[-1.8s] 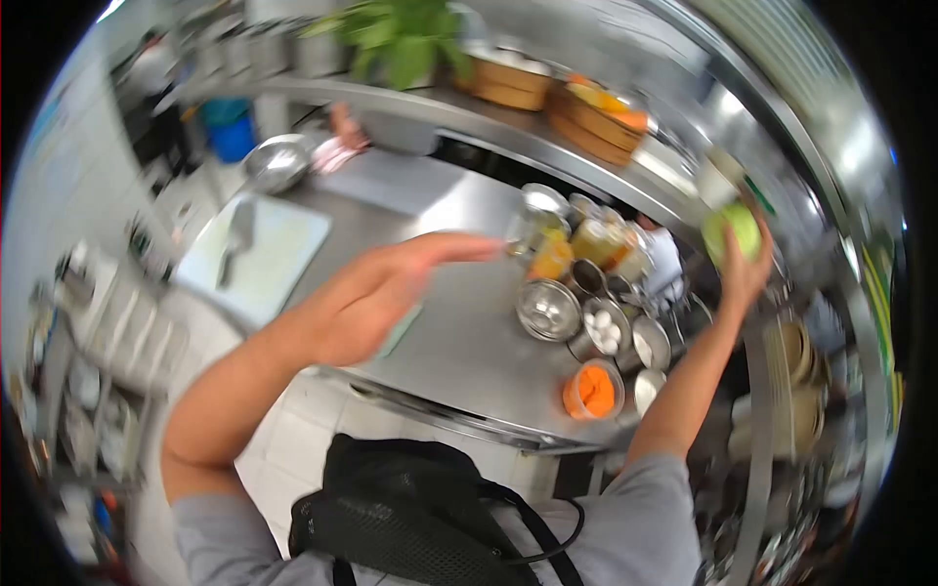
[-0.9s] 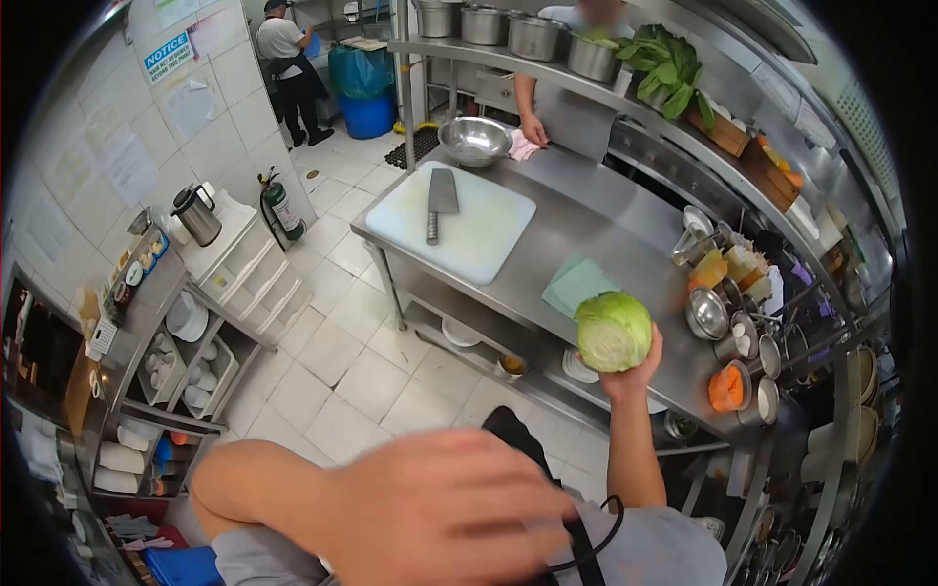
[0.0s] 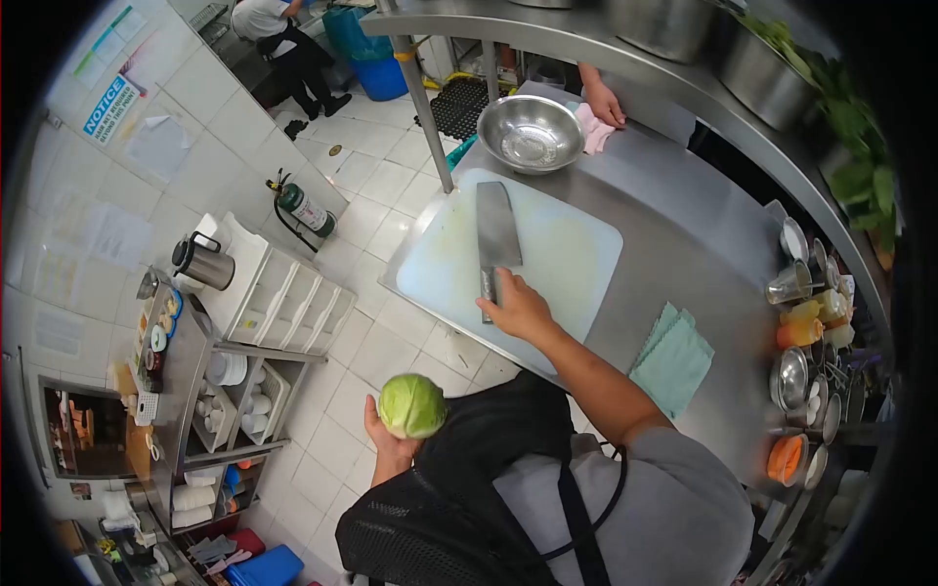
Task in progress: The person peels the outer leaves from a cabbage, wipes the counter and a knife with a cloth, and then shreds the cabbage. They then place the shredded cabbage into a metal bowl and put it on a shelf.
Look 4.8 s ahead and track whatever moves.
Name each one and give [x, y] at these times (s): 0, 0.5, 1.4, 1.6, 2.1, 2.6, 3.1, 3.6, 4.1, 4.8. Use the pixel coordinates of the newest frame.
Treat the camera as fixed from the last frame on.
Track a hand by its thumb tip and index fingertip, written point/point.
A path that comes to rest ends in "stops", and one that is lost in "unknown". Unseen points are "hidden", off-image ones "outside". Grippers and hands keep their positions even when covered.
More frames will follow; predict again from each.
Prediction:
green cabbage: [412, 406] [442, 275] [505, 261] [496, 261] [481, 264] [481, 253] [482, 265] [482, 263] [480, 269] [459, 278]
steel cleaver: [495, 237] [520, 237] [578, 284] [572, 275] stops
outer cabbage leaves: hidden hidden hidden hidden hidden hidden hidden [510, 274] [532, 270] [490, 267]
left hand: [366, 391]/[405, 372] [423, 254]/[452, 245] [489, 289]/[510, 241] [482, 293]/[495, 241] [455, 274]/[457, 256] [475, 263]/[471, 263] [479, 290]/[492, 239] [479, 292]/[494, 241] [468, 292]/[492, 237] [450, 299]/[472, 249]
right hand: [484, 299]/[500, 265] [524, 295]/[548, 267] [548, 344]/[569, 319] [519, 293]/[554, 265] [471, 281]/[502, 239] [454, 285]/[500, 241] [499, 270]/[506, 251] [502, 265]/[514, 260] [549, 261]/[550, 272] [496, 256]/[499, 251]

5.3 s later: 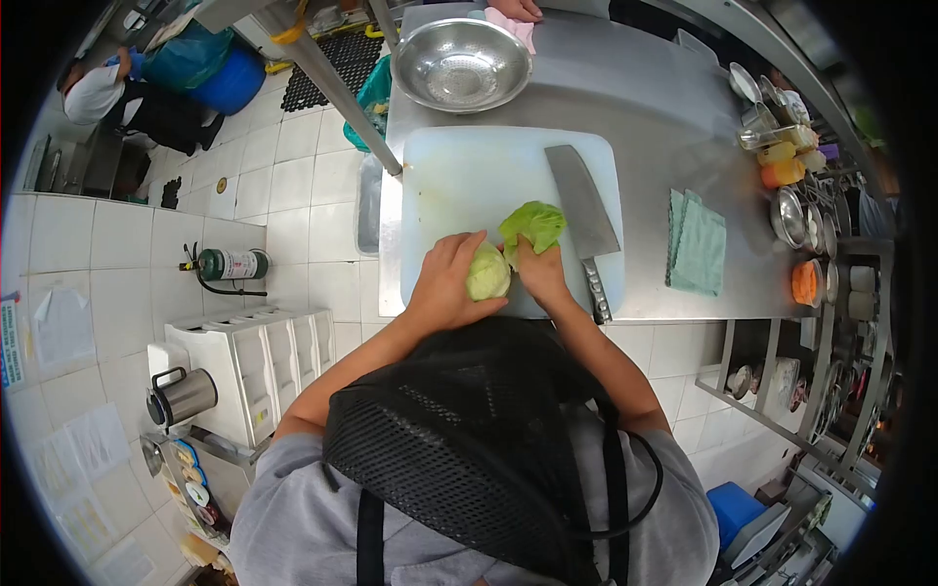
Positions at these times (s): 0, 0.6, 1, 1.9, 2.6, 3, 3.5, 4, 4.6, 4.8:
green cabbage: [485, 272] [462, 276] [462, 276] [448, 243] [470, 235] [484, 248] hidden hidden [466, 234] [466, 234]
steel cleaver: [585, 211] [585, 211] [585, 211] [594, 221] [618, 229] [701, 280] [700, 354] [711, 334] [710, 268] [710, 263]
green cloth: [696, 245] [696, 245] [696, 245] [696, 245] [696, 245] [696, 245] [696, 245] [691, 264] [710, 312] [706, 302]
outer cabbage leaves: [532, 226] [462, 237] [328, 195] hidden hidden hidden hidden hidden hidden hidden
left hand: [498, 296]/[485, 227] [498, 293]/[449, 197] [346, 186]/[323, 167] [445, 239]/[457, 213] [475, 262]/[466, 190] [517, 238]/[520, 185] [675, 217]/[670, 199] [687, 250]/[679, 228] [704, 304]/[707, 288] [696, 319]/[710, 296]
right hand: [516, 235]/[508, 226] [486, 255]/[472, 200] [513, 264]/[517, 201] [601, 281]/[611, 257] [639, 271]/[641, 274] [697, 312]/[687, 322] [691, 383]/[680, 385] [701, 363]/[693, 367] [688, 324]/[689, 309] [678, 333]/[679, 317]

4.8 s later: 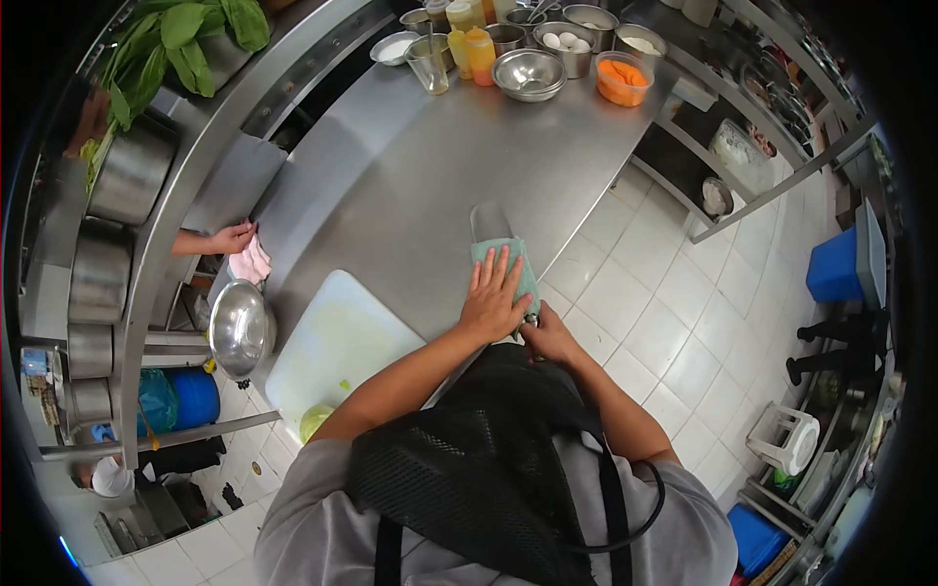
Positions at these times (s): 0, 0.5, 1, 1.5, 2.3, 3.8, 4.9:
steel cleaver: [492, 229] [541, 314] [548, 343] [588, 430] [634, 433] [373, 465] [367, 437]
green cloth: [504, 275] [509, 280] [504, 273] [494, 280] [430, 314] stops
left hand: [526, 289]/[517, 254] [528, 290]/[521, 251] [529, 279]/[521, 241] [513, 290]/[500, 254] [491, 346]/[458, 324] [329, 530]/[336, 523] [331, 443]/[292, 420]
right hand: [521, 321]/[520, 299] [539, 346]/[541, 336] [564, 397]/[564, 382] [588, 483]/[596, 478] [651, 464]/[658, 455] [446, 483]/[450, 475] [421, 452]/[420, 425]

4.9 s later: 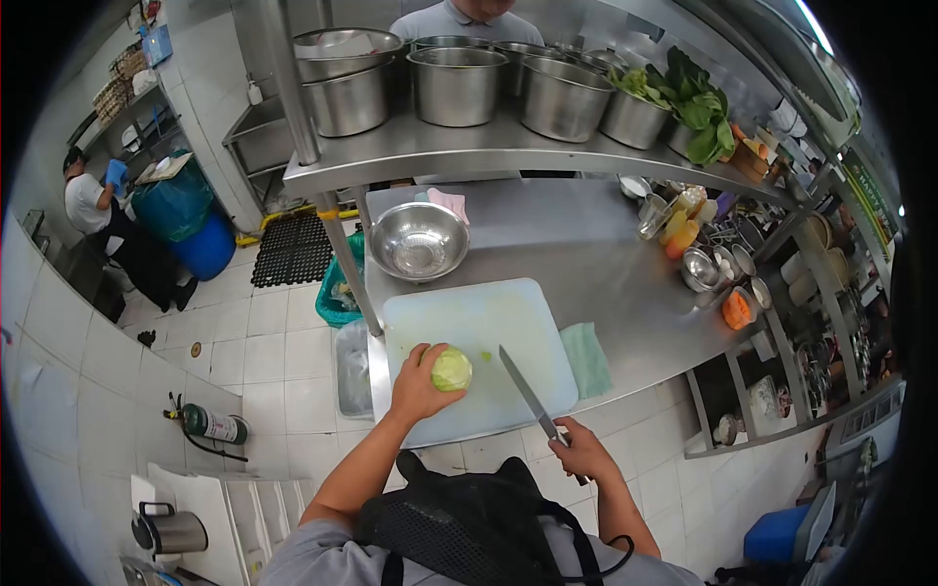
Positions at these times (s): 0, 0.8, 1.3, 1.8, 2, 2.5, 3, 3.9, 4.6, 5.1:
green cabbage: [448, 371] [447, 327] [459, 355] [475, 364] [473, 362] [473, 362] [451, 348] [454, 363] stops
steel cleaver: [531, 398] [524, 373] [522, 372] [524, 360] [502, 364] [531, 349] [534, 379] [493, 368] [481, 362] [473, 358]
left hand: [457, 387]/[441, 341] [452, 352]/[440, 296] [467, 376]/[447, 329] [467, 368]/[451, 325] [444, 327]/[427, 301] [475, 331]/[465, 307] [456, 337]/[450, 327] [446, 354]/[442, 342] [452, 358]/[451, 353] [449, 357]/[448, 350]
right hand: [548, 440]/[552, 421] [542, 407]/[543, 400] [547, 408]/[547, 397] [549, 395]/[557, 394] [535, 401]/[543, 399] [551, 392]/[559, 391] [555, 409]/[561, 408] [529, 402]/[535, 396] [518, 403]/[527, 395] [506, 390]/[514, 381]

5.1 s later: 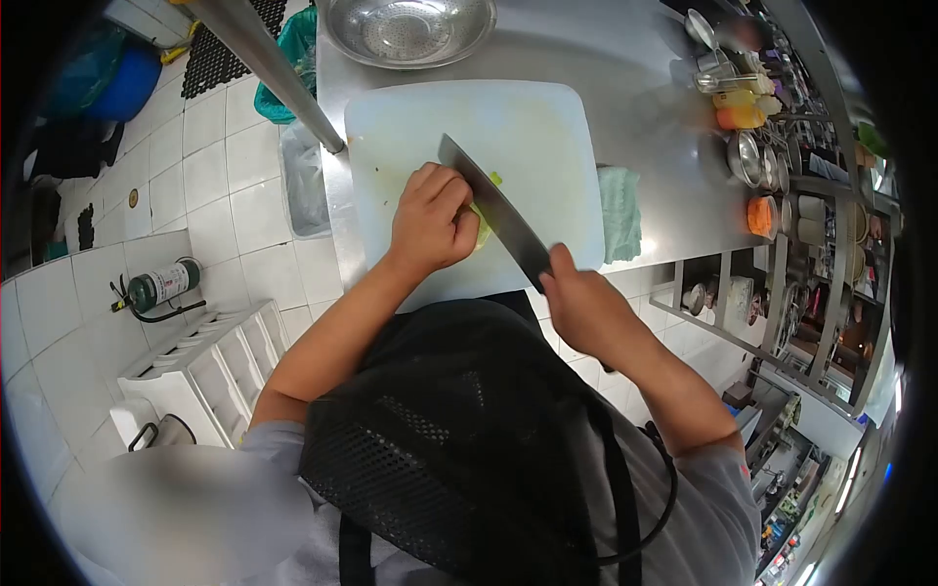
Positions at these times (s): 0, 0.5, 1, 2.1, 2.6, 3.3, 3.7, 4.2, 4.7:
green cabbage: [472, 223] [481, 226] [493, 232] [516, 243] [506, 237] [511, 230] stops
steel cleaver: [497, 214] [503, 222] [481, 198] [502, 217] [494, 217] [488, 199] [479, 192] [494, 217] [490, 227]
left hand: [459, 207]/[460, 200] [471, 221]/[473, 216] [481, 219]/[484, 213] [495, 233]/[502, 229] [486, 228]/[490, 222] [489, 221]/[493, 217] stops
right hand: [545, 277]/[557, 263] [550, 279]/[564, 266] [521, 258]/[533, 245] [545, 287]/[549, 269] [522, 276]/[535, 264] [543, 272]/[540, 251] [515, 264]/[522, 250] [546, 288]/[543, 259] [541, 290]/[538, 273]

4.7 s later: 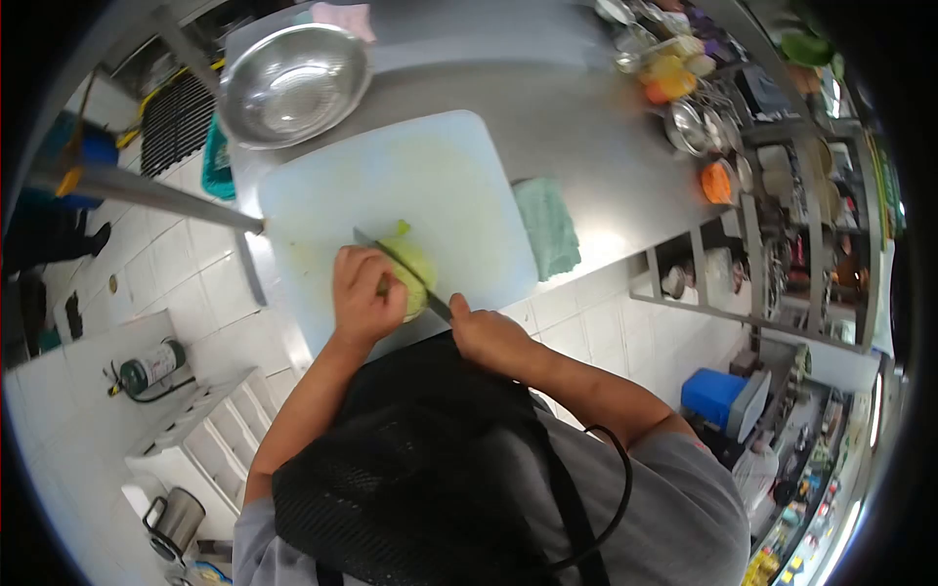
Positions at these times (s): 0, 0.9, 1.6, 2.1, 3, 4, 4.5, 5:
green cabbage: [405, 278] [407, 279] [338, 232] [321, 172] [304, 182] stops
steel cleaver: [406, 275] [414, 255] [497, 212] [516, 244] [518, 274] [512, 226] stops
cut cabbage half: hidden [439, 212] [439, 212] [439, 212] [434, 230] [420, 261] [405, 240] [430, 276]
left hand: [388, 274]/[387, 269] [417, 310]/[391, 257] [352, 260]/[316, 209] [346, 186]/[321, 141] [446, 245]/[442, 211] [434, 294]/[429, 237] [419, 270]/[401, 214] [405, 291]/[451, 269]
right hand: [468, 326]/[463, 309] [450, 290]/[460, 284] [517, 258]/[524, 258] [529, 285]/[532, 283] [526, 311]/[536, 310] [522, 272]/[535, 262] stops

